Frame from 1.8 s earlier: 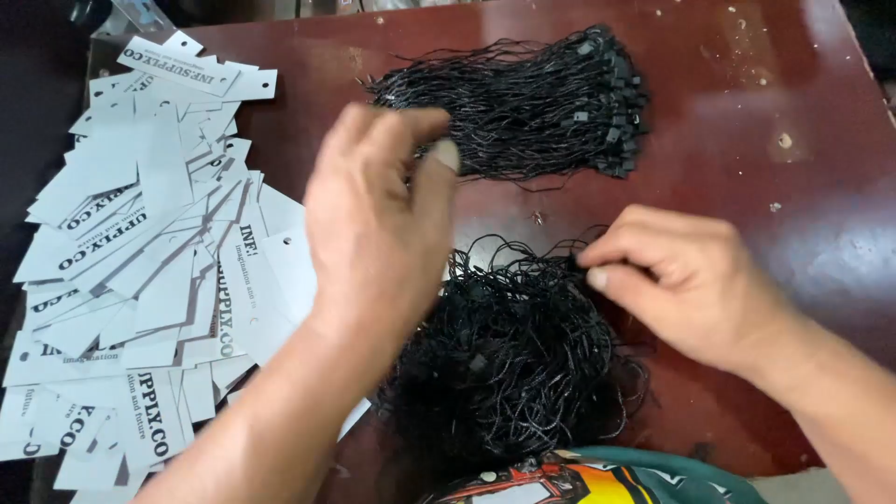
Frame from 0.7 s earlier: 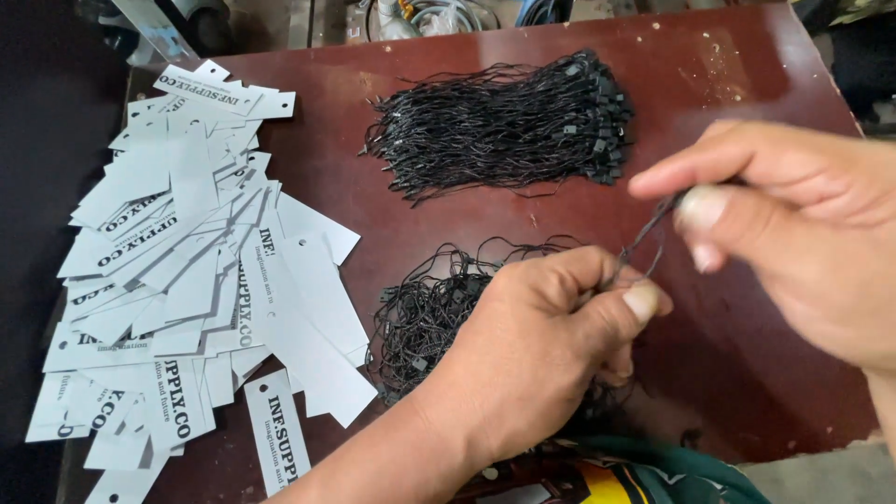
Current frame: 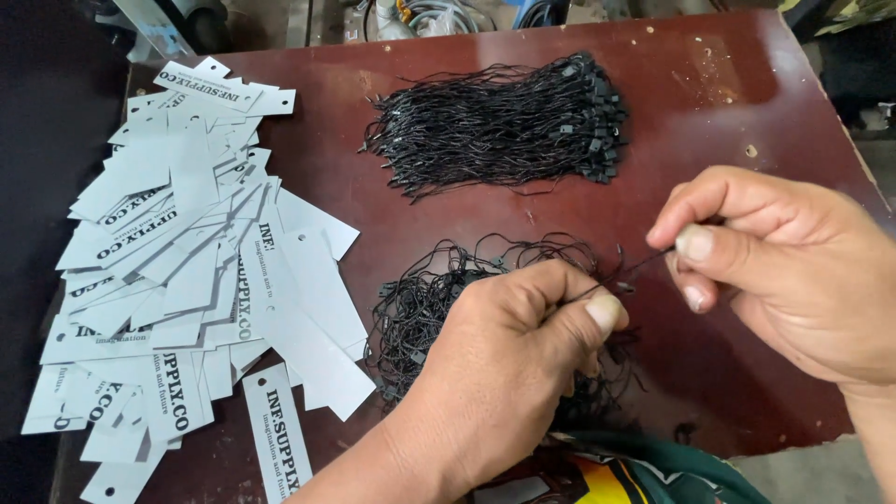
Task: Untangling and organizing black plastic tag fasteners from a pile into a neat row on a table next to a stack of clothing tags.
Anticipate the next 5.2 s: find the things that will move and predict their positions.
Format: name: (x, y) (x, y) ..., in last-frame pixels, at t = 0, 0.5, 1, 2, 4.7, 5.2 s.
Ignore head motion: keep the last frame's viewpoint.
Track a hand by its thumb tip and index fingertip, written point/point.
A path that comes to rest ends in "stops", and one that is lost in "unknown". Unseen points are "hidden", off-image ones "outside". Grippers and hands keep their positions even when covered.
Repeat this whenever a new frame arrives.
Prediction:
black string tag fastener: (637, 265) (612, 317) (612, 269) (570, 227) (504, 79) hidden
left hand: (618, 305)/(613, 334) (598, 336)/(567, 367) (609, 321)/(604, 254) (512, 219)/(511, 268) (384, 84)/(368, 100) (385, 79)/(395, 78)
right hand: (680, 242)/(660, 241) (632, 354)/(572, 276) (586, 288)/(599, 276) (634, 233)/(630, 211) unknown

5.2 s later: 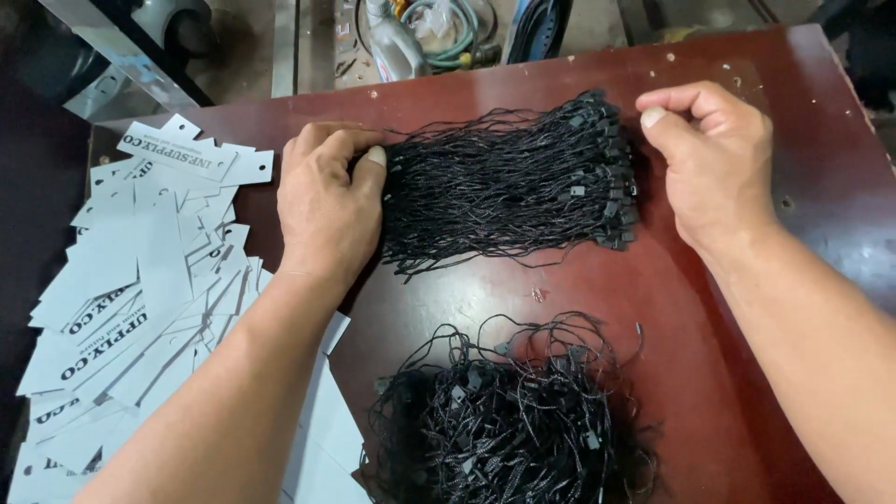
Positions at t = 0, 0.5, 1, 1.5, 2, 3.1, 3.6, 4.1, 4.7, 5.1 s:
black string tag fastener: hidden hidden hidden (552, 346) (611, 389) (683, 313) (700, 296) (695, 336) (523, 165) (498, 122)
left hand: (372, 151)/(384, 144) (460, 321)/(450, 272) (479, 372)/(470, 332) (477, 373)/(468, 333) (491, 385)/(472, 320) (557, 409)/(564, 428) (502, 397)/(509, 382) (524, 391)/(533, 414) (386, 192)/(371, 222) (374, 140)/(377, 149)
right hand: (650, 117)/(641, 104) (674, 293)/(665, 268) (629, 403)/(614, 392) (586, 364)/(565, 351) (655, 372)/(643, 373) (865, 241)/(882, 225) unknown

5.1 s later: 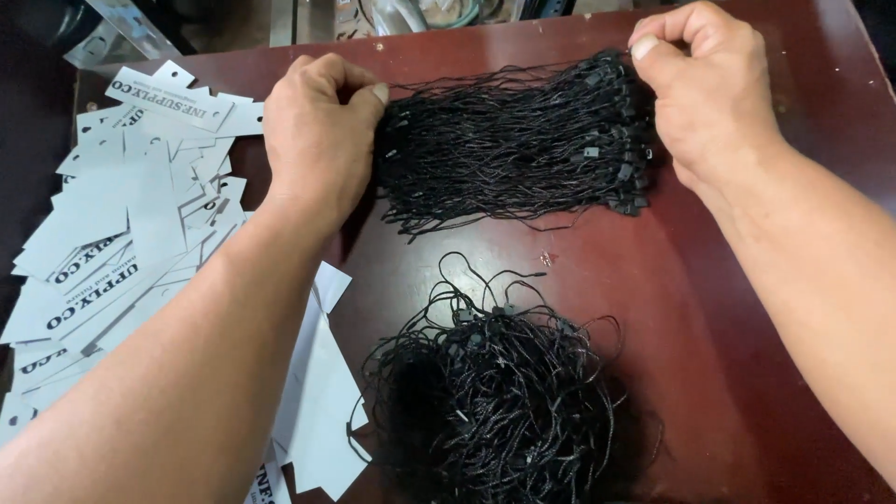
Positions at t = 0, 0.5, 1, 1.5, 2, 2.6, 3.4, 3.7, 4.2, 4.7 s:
black string tag fastener: hidden hidden hidden hidden (557, 337) (696, 360) (666, 362) (667, 365) (653, 370) (551, 323)
left hand: (377, 90)/(380, 100) (389, 107)/(389, 118) (374, 101)/(385, 109) (434, 287)/(440, 248) (489, 358)/(488, 331) (661, 423)/(641, 436) (655, 460)/(627, 337) (601, 407)/(606, 410) (616, 385)/(605, 396) (411, 320)/(398, 364)
right hand: (641, 52)/(634, 47) (632, 67)/(624, 61) (646, 63)/(633, 55) (645, 313)/(632, 301) (584, 337)/(569, 334) (775, 306)/(754, 276) (774, 361)/(754, 339) (740, 358)/(737, 328) (672, 380)/(641, 373) (730, 319)/(704, 286)

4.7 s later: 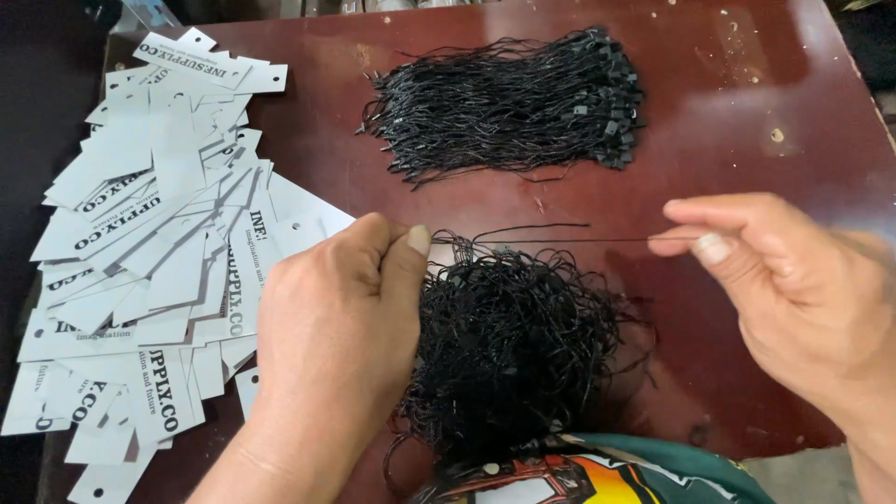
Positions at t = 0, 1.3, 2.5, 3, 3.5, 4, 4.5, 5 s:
black string tag fastener: (543, 241) (510, 160) (515, 101) hidden hidden hidden hidden hidden
black string tag fastener: hidden hidden hidden (599, 269) (630, 253) (639, 246) (563, 225) (582, 179)
left hand: (415, 236)/(402, 281) (371, 169)/(377, 177) (391, 126)/(390, 115) (502, 226)/(526, 207) (623, 286)/(616, 233) (532, 272)/(527, 287) (411, 232)/(408, 262) (466, 137)/(481, 175)
right hand: (705, 233)/(682, 209) (653, 161)/(640, 156) (644, 97)/(633, 85) (627, 259)/(612, 248) (651, 256)/(649, 241) (755, 215)/(731, 218) (721, 218)/(702, 211) (661, 236)/(629, 240)

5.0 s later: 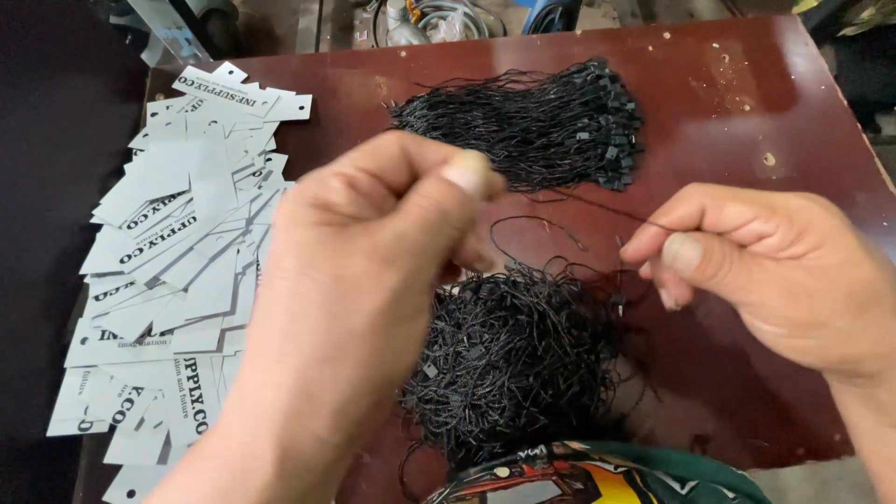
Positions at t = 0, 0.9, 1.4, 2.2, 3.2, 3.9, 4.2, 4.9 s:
black string tag fastener: (585, 202) (522, 147) (522, 121) (517, 126) (511, 129) hidden hidden hidden
black string tag fastener: hidden (617, 290) (617, 290) (617, 290) (617, 290) (617, 290) (615, 289) (551, 224)
left hand: (484, 167)/(498, 199) (400, 153)/(410, 161) (399, 138)/(395, 144) (399, 147)/(400, 150) (390, 146)/(395, 156) (376, 136)/(385, 133) (375, 124)/(383, 109) (535, 238)/(535, 211)
right hand: (657, 253)/(629, 256) (643, 134)/(650, 122) (643, 111)/(649, 108) (633, 111)/(634, 109) (628, 114)/(626, 113) (651, 167)/(647, 155) (621, 306)/(621, 296) (569, 206)/(558, 200)

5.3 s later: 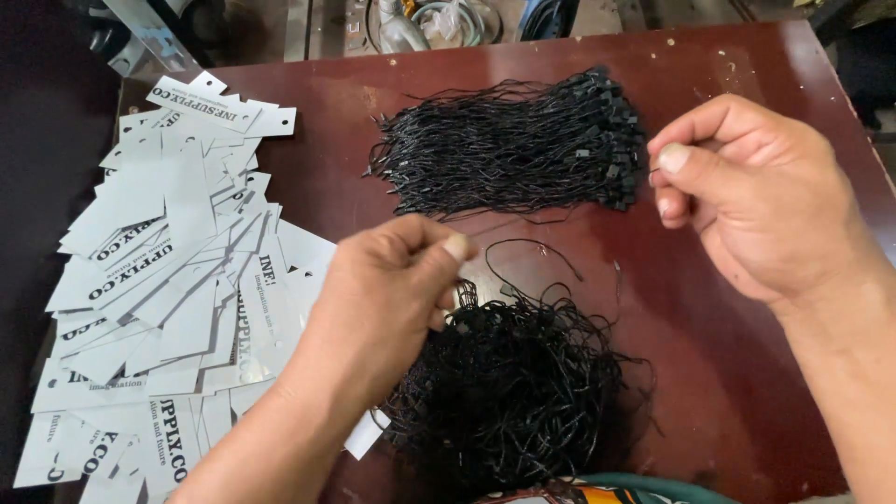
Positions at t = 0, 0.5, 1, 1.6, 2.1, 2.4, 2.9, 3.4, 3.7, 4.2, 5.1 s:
black string tag fastener: (560, 207) (522, 153) (527, 137) hidden hidden hidden hidden hidden hidden hidden hidden
black string tag fastener: hidden hidden hidden hidden hidden hidden hidden (603, 382) (625, 352) (627, 358) (600, 357)
left hand: (465, 240)/(466, 264) (398, 164)/(399, 190) (409, 156)/(410, 153) (388, 148)/(387, 108) (520, 376)/(536, 335) (525, 382)/(535, 339) (521, 381)/(536, 336) (514, 382)/(530, 345) (514, 378)/(529, 341) (637, 392)/(623, 361) (582, 362)/(572, 342)
right hand: (657, 156)/(662, 150) (647, 132)/(647, 129) (638, 125)/(645, 111) (665, 201)/(654, 180) (594, 340)/(582, 328) (585, 328)/(586, 327) (675, 278)/(645, 267) (612, 385)/(607, 363) (659, 350)/(651, 350) (626, 354)/(633, 336) (617, 363)/(614, 345)

